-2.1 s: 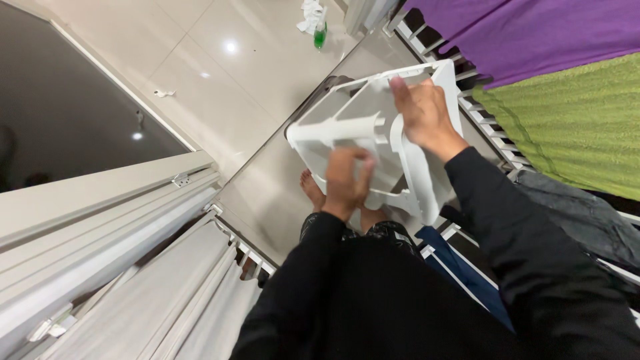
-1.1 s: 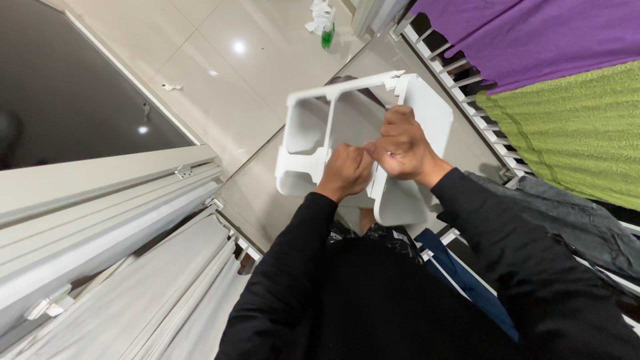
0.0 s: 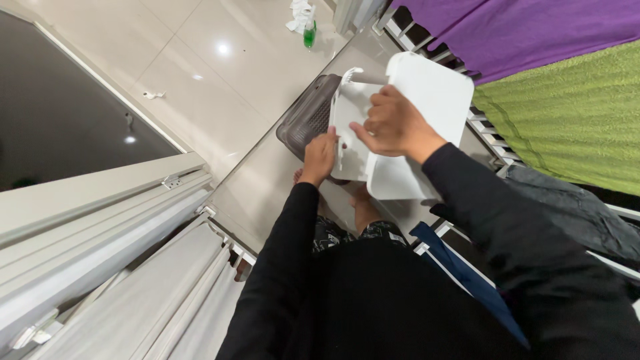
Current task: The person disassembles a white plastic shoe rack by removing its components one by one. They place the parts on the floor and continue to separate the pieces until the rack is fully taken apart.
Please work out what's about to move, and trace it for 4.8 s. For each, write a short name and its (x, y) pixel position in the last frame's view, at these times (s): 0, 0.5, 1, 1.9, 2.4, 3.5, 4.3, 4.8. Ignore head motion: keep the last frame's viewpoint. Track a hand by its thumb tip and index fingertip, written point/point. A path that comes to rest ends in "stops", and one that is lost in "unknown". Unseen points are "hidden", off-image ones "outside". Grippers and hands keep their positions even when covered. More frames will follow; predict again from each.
white plastic shoe rack: (375, 135) (380, 128) (371, 122) (361, 125) (412, 95) (369, 116) (379, 132) (385, 126)
white square shelf panel: (420, 125) (397, 126) (373, 118) (354, 124) (348, 139) (322, 161) (316, 144) (321, 119)
white plastic corner post: (348, 78) (343, 76) hidden hidden (344, 78) (313, 115) (332, 98) (363, 75)
white flat side connector: hidden hidden hidden hidden (405, 132) (367, 162) (356, 166) (350, 150)
left hand: (333, 130)/(341, 142) (358, 169)/(349, 158) (333, 153)/(333, 147) (331, 174)/(320, 165) (338, 155)/(327, 148) (335, 166)/(326, 167) (328, 150)/(314, 143) (332, 163)/(322, 142)
right hand: (355, 127)/(377, 135) (325, 135)/(346, 131) (436, 149)/(429, 158) (418, 138)/(400, 132) (385, 153)/(380, 157) (360, 167)/(353, 169) (342, 182)/(339, 161) (341, 161)/(349, 135)

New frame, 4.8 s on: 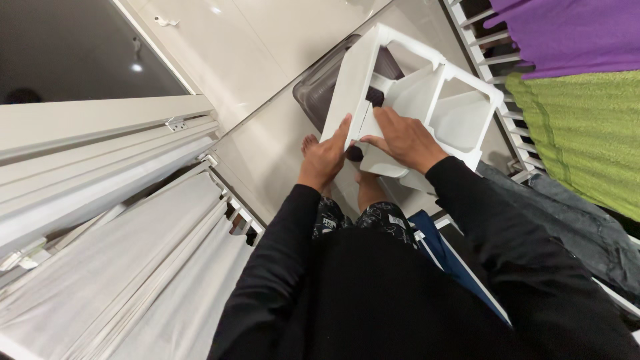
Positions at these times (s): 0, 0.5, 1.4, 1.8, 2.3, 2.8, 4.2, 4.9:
white plastic shoe rack: (420, 110) (437, 109) (413, 116) (369, 81) (370, 90) (370, 81) stops
white square shelf panel: (350, 88) (360, 78) (265, 125) (246, 134) (251, 126) (219, 134) (187, 16) outside
white plastic corner post: (410, 44) (428, 38) (229, 46) (191, 62) (224, 41) (250, 61) (203, 42) outside
white flat side connector: (375, 130) (380, 125) (427, 102) (408, 134) (397, 143) stops
white flat side connector: hidden hidden (333, 107) (312, 59) (321, 73) hidden hidden hidden
white curved corner post: hidden hidden (371, 42) outside (385, 5) stops
left hand: (351, 139)/(345, 114) (339, 135)/(346, 110) (233, 156)/(243, 155) (206, 169)/(226, 166) (207, 159)/(223, 161) (227, 190)/(216, 175) (184, 59)/(163, 10) outside
right hand: (362, 140)/(377, 113) (364, 135)/(380, 112) (414, 119)/(434, 91) (389, 138)/(407, 125) (383, 151)/(412, 140) (304, 151)/(309, 144) (187, 59)/(207, 22) outside

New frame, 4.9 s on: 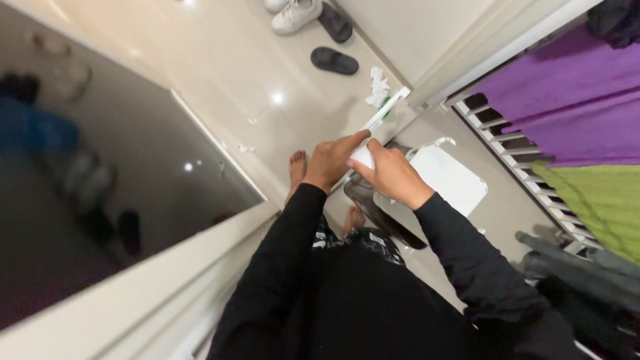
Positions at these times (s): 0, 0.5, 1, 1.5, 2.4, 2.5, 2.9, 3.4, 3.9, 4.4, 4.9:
white square shelf panel: (372, 128) (374, 92) (381, 82) (380, 75) (363, 86) (368, 83) (352, 61) (368, 69) (369, 74) (359, 75) (358, 81)
white plastic corner post: (364, 155) (349, 106) (343, 97) (341, 94) (338, 88) (340, 84) (335, 94) (328, 103) (333, 94) (331, 98) (333, 86)
left hand: (357, 151)/(367, 130) (345, 91)/(360, 74) (343, 60)/(354, 44) (355, 46)/(356, 51) (325, 59)/(326, 53) (324, 65)/(331, 51) (342, 37)/(356, 44) (339, 26)/(333, 51) (333, 20)/(333, 54) (332, 20)/(338, 43) (320, 53)/(341, 36)
right hand: (350, 164)/(371, 155) (333, 98)/(356, 99) (330, 93)/(357, 91) (311, 82)/(332, 77) (333, 37)/(326, 60) (332, 44)/(330, 67) (315, 63)/(324, 86) (320, 49)/(320, 71) (312, 57)/(325, 81) (312, 60)/(319, 84) (317, 44)/(320, 58)

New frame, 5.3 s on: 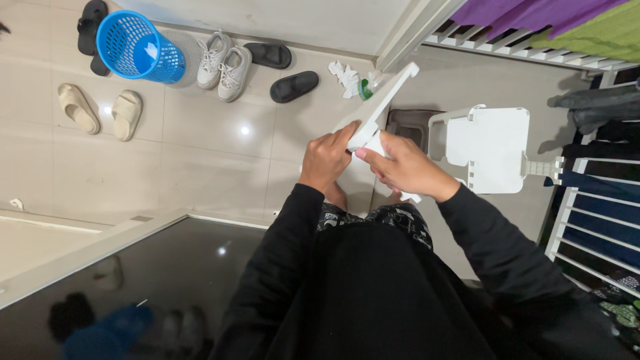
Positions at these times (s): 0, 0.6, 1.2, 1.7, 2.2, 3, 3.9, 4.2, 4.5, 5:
white square shelf panel: (370, 115) (297, 102) (321, 149) (325, 176) (333, 135) (322, 132) stops
white plastic corner post: (387, 165) (393, 159) (399, 172) (366, 165) (364, 139) (351, 131) stops
left hand: (343, 141)/(356, 119) (278, 119)/(271, 110) (271, 159)/(275, 158) (291, 184)/(297, 187) (318, 171)/(319, 175) (323, 182)/(324, 186) (326, 183)/(324, 186) (356, 169)/(353, 166) (455, 193)/(453, 190) (514, 190)/(519, 160)
right hand: (355, 152)/(365, 157) (372, 154)/(382, 157) (374, 161)/(381, 159) (359, 167)/(354, 160) (353, 138)/(356, 139) (374, 146)/(378, 142) (381, 170)/(380, 169) (446, 185)/(448, 182) (548, 199)/(554, 199) (544, 171)/(545, 178)

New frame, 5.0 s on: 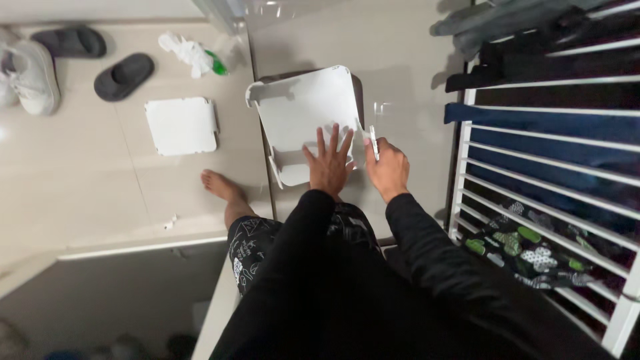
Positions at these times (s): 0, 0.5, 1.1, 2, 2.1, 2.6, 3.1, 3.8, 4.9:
white flat side connector: (372, 143) (379, 133) (261, 215) (238, 134) (229, 123) (211, 111) (238, 112) (231, 116) (231, 116)
white flat side connector: (275, 168) (275, 168) (275, 168) (275, 168) (275, 168) (275, 168) (275, 168) (275, 168) (302, 168)
left hand: (355, 164)/(349, 129) (358, 159)/(348, 124) (252, 239)/(244, 222) (211, 201)/(219, 201) (210, 197)/(217, 197) (208, 184)/(213, 186) (213, 185)/(219, 185) (230, 214)/(229, 213) (296, 178)/(280, 147)
right hand: (368, 141)/(376, 146) (380, 138)/(377, 145) (264, 214)/(271, 213) (240, 139)/(242, 132) (232, 131)/(237, 124) (209, 115)/(219, 112) (240, 116)/(250, 108) (204, 204)/(205, 201) (294, 179)/(306, 175)

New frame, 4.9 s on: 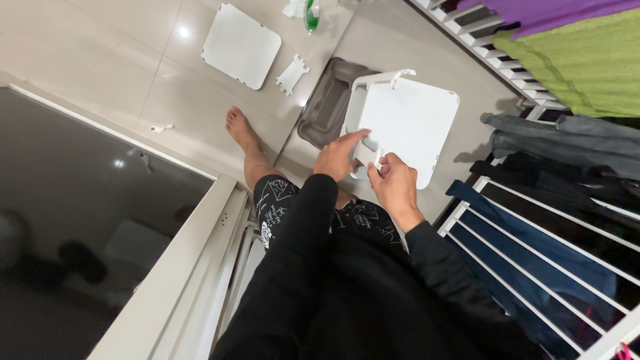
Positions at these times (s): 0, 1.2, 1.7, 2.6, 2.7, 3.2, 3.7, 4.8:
white plastic shoe rack: (405, 130) (405, 130) (405, 130) (395, 130) (393, 138) (407, 142) (409, 145) (407, 120)
white flat side connector: (377, 158) (296, 102) (304, 82) (293, 76) stops
white curved corner post: (393, 77) (393, 77) (394, 76) (396, 73) (395, 75) (381, 90) (375, 101) (400, 80)
left hand: (358, 163)/(369, 128) (256, 137)/(246, 129) (241, 123)/(236, 121) (352, 111)/(341, 109) (359, 118)/(349, 118) (369, 137)/(348, 116) (368, 120)/(371, 93) (357, 114)/(346, 90)
right hand: (369, 163)/(379, 166) (293, 105)/(302, 104) (308, 91)/(316, 84) (380, 74)/(404, 72) (381, 74)/(417, 55) (379, 113)/(398, 97) (366, 102)/(376, 103) (396, 75)/(393, 86)

